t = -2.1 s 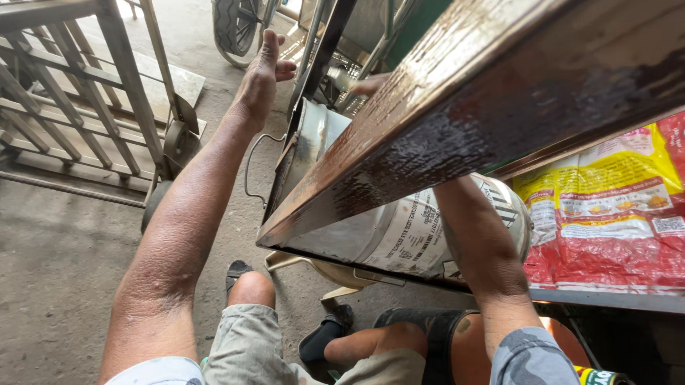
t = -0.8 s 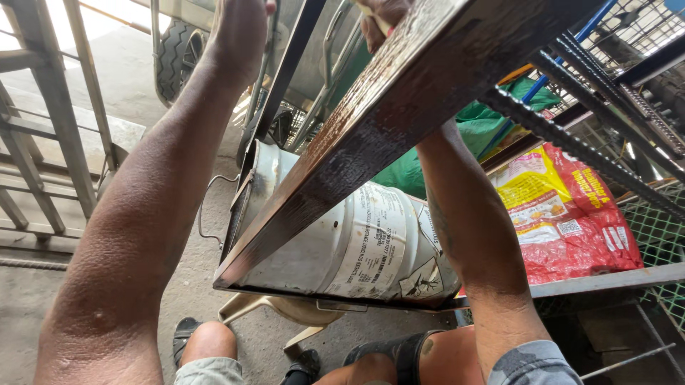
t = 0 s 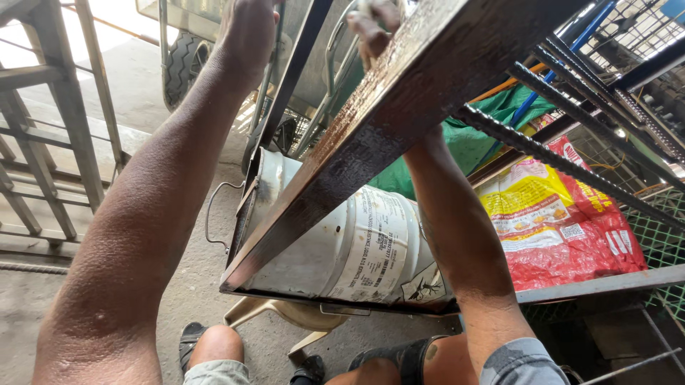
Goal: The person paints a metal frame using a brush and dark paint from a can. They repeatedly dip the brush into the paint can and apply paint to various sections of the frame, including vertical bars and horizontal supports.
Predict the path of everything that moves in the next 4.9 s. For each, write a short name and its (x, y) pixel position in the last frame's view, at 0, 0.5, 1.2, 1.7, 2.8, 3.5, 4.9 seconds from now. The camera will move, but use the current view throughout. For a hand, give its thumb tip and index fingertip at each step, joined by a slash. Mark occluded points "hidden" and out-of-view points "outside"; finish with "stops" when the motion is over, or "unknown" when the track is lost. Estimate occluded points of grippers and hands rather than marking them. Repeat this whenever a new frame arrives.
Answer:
paintbrush with cream handle and red tip: (333, 49) (319, 67) (278, 140) (283, 139) hidden (303, 39) (293, 102)
left hand: outside (246, 41)/(270, 36) (228, 84)/(241, 80) (225, 80)/(238, 78) (250, 27)/(264, 20) (231, 40)/(250, 35) (233, 50)/(248, 48)
right hand: (377, 40)/(374, 16) (318, 106)/(313, 84) (293, 158)/(285, 139) (289, 156)/(279, 137) (373, 38)/(378, 15) (334, 102)/(336, 88) (307, 130)/(298, 113)

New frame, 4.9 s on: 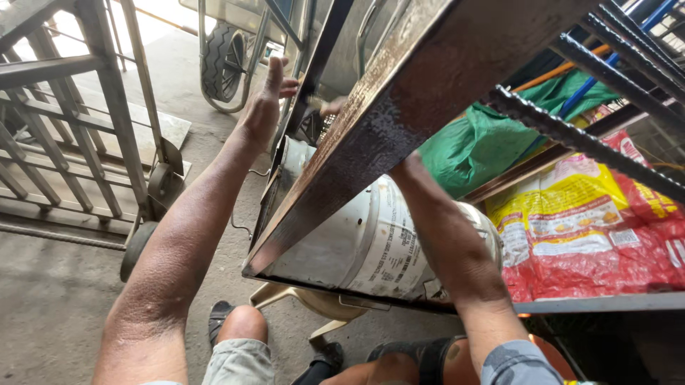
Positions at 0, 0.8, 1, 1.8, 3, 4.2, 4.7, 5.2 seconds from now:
paintbrush with cream handle and red tip: (321, 105) (466, 217) (464, 295) outside outside outside outside outside
left hand: (266, 58)/(281, 54) (277, 95)/(297, 64) (384, 280)/(388, 227) outside/(531, 348) outside/(542, 351) outside/(535, 346) outside/(549, 356) (526, 297)/(551, 278)
right hand: (334, 132)/(326, 116) (463, 223)/(463, 212) (484, 331)/(485, 315) outside outside outside outside outside

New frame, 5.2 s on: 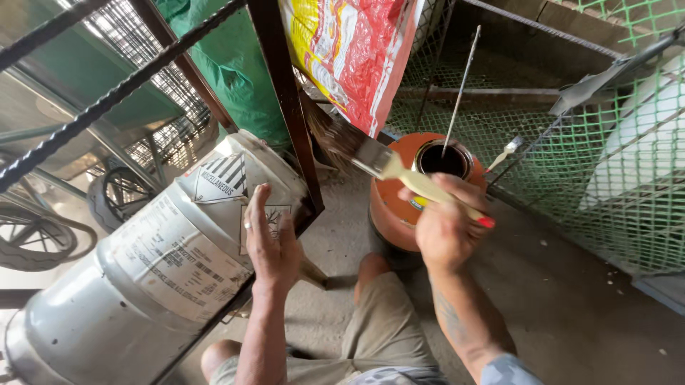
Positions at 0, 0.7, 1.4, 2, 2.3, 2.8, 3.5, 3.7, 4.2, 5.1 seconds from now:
paintbrush with cream handle and red tip: (405, 175) (371, 166) (356, 175) (379, 123) (377, 127) (386, 139) (373, 165) (369, 179) (378, 191) (366, 188)
left hand: (286, 213)/(266, 187) (257, 192)/(229, 159) (265, 194)/(244, 160) (246, 182)/(243, 138) (231, 175)/(234, 120) (228, 172)/(240, 109) (220, 180)/(243, 119) (235, 182)/(252, 124) (252, 181)/(263, 137) (279, 178)/(289, 146)
right hand: (457, 209)/(450, 187) (405, 185)/(396, 169) (380, 207)/(374, 185) (434, 161)/(421, 137) (431, 184)/(417, 156) (436, 183)/(426, 159) (408, 197)/(401, 174) (399, 210)/(392, 184) (407, 213)/(398, 195) (391, 209)/(387, 192)

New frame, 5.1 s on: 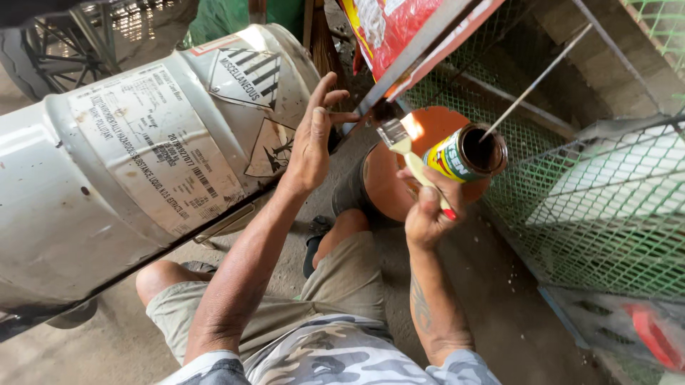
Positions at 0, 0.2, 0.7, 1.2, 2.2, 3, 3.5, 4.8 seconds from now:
paintbrush with cream handle and red tip: (409, 157) (393, 161) (422, 147) (477, 148) (404, 174) (372, 175) (376, 177) (425, 164)
left hand: (317, 112)/(327, 76) (312, 110)/(323, 75) (310, 106)/(326, 66) (304, 97)/(329, 55) (318, 112)/(330, 78) (327, 124)/(334, 84) (326, 122)/(334, 82) (316, 99)/(334, 34)
right hand: (432, 189)/(428, 169) (412, 188)/(408, 172) (446, 172)/(436, 158) (501, 198)/(495, 171) (418, 202)/(415, 185) (382, 189)/(377, 180) (390, 188)/(382, 180) (445, 185)/(436, 166)

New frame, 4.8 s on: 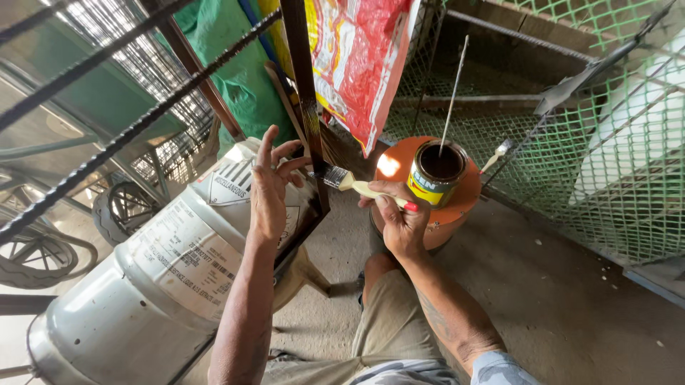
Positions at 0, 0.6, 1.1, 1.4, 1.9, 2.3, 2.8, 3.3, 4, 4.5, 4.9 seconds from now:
paintbrush with cream handle and red tip: (360, 186) (358, 118) (392, 73) (370, 117) (390, 100) (408, 89) (400, 100) (376, 160) (375, 182) (365, 207) (362, 215)
left hand: (252, 172)/(270, 128) (200, 167)/(233, 104) (161, 105)/(211, 26) (170, 100)/(229, 27) (197, 100)/(246, 31) (195, 115)/(232, 38) (210, 128)/(247, 61) (211, 121)/(259, 54) (230, 131)/(272, 80) (229, 156)/(256, 117) (223, 170)/(241, 134)
right hand: (381, 195)/(371, 185) (405, 131)/(386, 121) (452, 110)/(435, 81) (420, 136)/(403, 117) (444, 133)/(435, 103) (460, 147)/(454, 113) (443, 130)/(436, 102) (412, 183)/(403, 161) (402, 200)/(391, 186) (384, 217)/(377, 208) (377, 222)/(370, 216)

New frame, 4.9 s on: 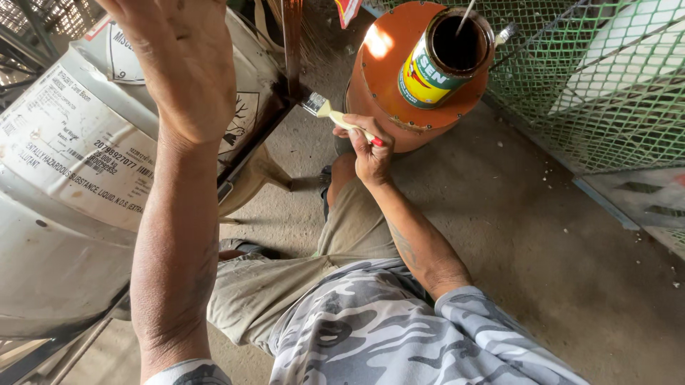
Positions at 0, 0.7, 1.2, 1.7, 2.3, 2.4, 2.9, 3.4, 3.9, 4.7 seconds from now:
paintbrush with cream handle and red tip: (336, 117) (334, 121) (335, 126) (355, 87) (355, 46) (372, 14) outside (355, 102) (335, 122) (334, 114)
left hand: (104, 24)/outside (122, 33)/outside (150, 33)/outside (146, 20)/outside (109, 28)/outside (107, 32)/outside outside (65, 56)/outside (109, 103)/(116, 17) (247, 112)/(211, 70)
right hand: (354, 128)/(346, 119) (349, 133)/(341, 125) (350, 129)/(341, 121) (391, 113)/(379, 98) (393, 73)/(379, 56) (423, 55)/(406, 25) (513, 44)/outside (385, 124)/(375, 105) (353, 132)/(345, 123) (352, 133)/(345, 122)

